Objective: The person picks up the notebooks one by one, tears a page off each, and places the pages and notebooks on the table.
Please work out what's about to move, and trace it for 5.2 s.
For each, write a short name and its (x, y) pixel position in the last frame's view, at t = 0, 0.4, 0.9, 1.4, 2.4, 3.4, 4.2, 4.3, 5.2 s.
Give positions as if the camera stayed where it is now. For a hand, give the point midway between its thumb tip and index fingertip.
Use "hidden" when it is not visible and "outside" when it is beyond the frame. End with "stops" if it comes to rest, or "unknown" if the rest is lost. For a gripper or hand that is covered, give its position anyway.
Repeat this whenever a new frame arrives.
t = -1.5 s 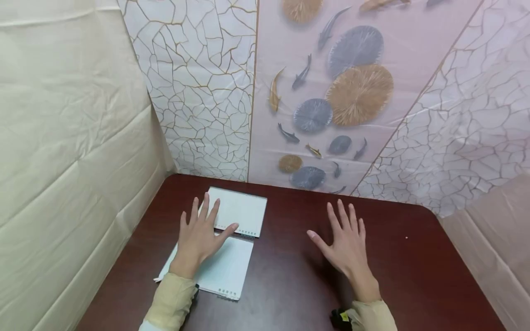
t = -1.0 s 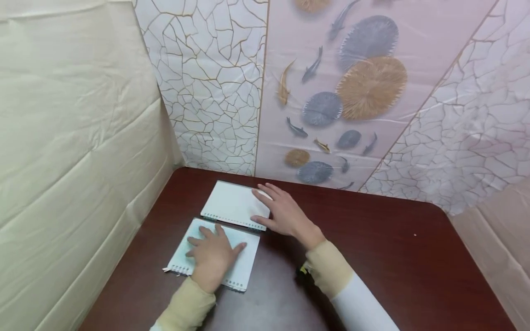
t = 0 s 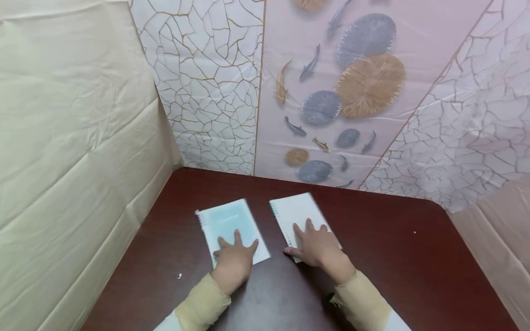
teal-covered spiral notebook: (233, 234) (261, 224) (267, 219) (268, 218) (260, 214) (246, 215) stops
white notebook with green binding: (303, 225) (346, 234) (357, 235) stops
left hand: (256, 247) (279, 243) (285, 239) (282, 239) (245, 212) (217, 235) (234, 219) (247, 212) (259, 211)
right hand: (295, 235) (331, 238) (342, 236) (314, 219) (283, 223) (282, 223) unknown

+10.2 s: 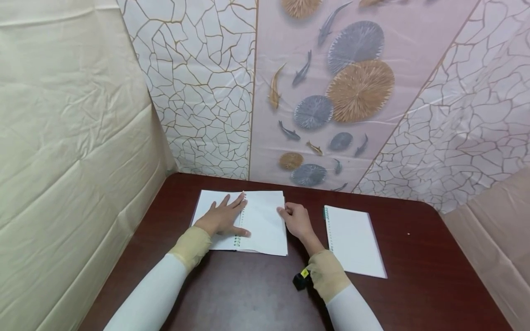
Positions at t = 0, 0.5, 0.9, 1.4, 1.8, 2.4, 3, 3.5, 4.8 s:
right hand: (289, 211) (289, 212) (292, 213) (290, 212) (290, 212) (290, 212) (289, 211) (289, 210) (283, 221)

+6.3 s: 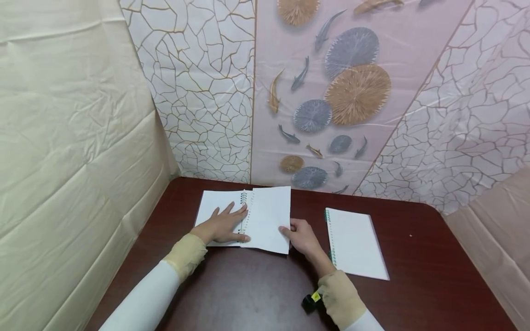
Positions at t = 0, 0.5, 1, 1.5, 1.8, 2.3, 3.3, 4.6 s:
white hole-punched page: (269, 219) (270, 218) (270, 220) (270, 219) (271, 219) (271, 220) (273, 221) (293, 214)
right hand: (284, 227) (285, 229) (286, 231) (287, 231) (288, 231) (287, 230) (289, 234) (306, 224)

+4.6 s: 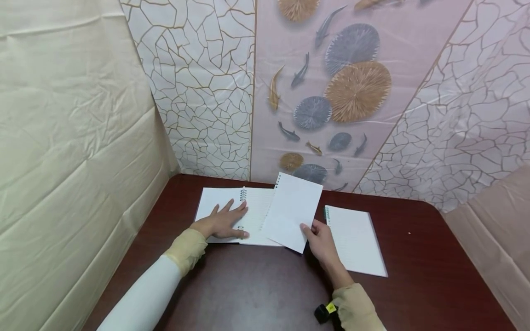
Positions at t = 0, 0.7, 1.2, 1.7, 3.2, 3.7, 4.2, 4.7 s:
white hole-punched page: (292, 211) (271, 265) (266, 281) (263, 286) stops
right hand: (306, 221) (295, 254) (287, 262) (279, 267) (277, 263) (278, 261) (275, 230) (278, 221)

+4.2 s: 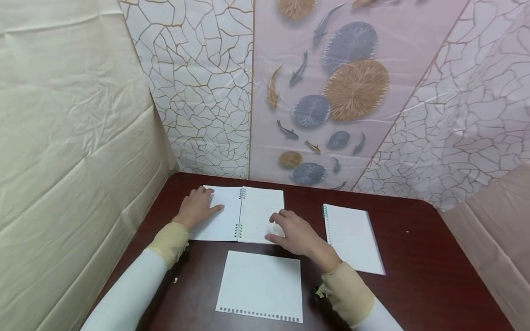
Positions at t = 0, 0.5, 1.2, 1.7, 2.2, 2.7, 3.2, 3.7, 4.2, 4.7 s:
teal-covered spiral notebook: (240, 214) (240, 215) (239, 215) (239, 215) (239, 215) (240, 215) (240, 214) (248, 212) (257, 215) (261, 217)
left hand: (223, 197) (211, 190) (213, 192) (212, 192) (211, 193) (208, 192) (209, 200) (233, 188) (248, 185) (263, 184)

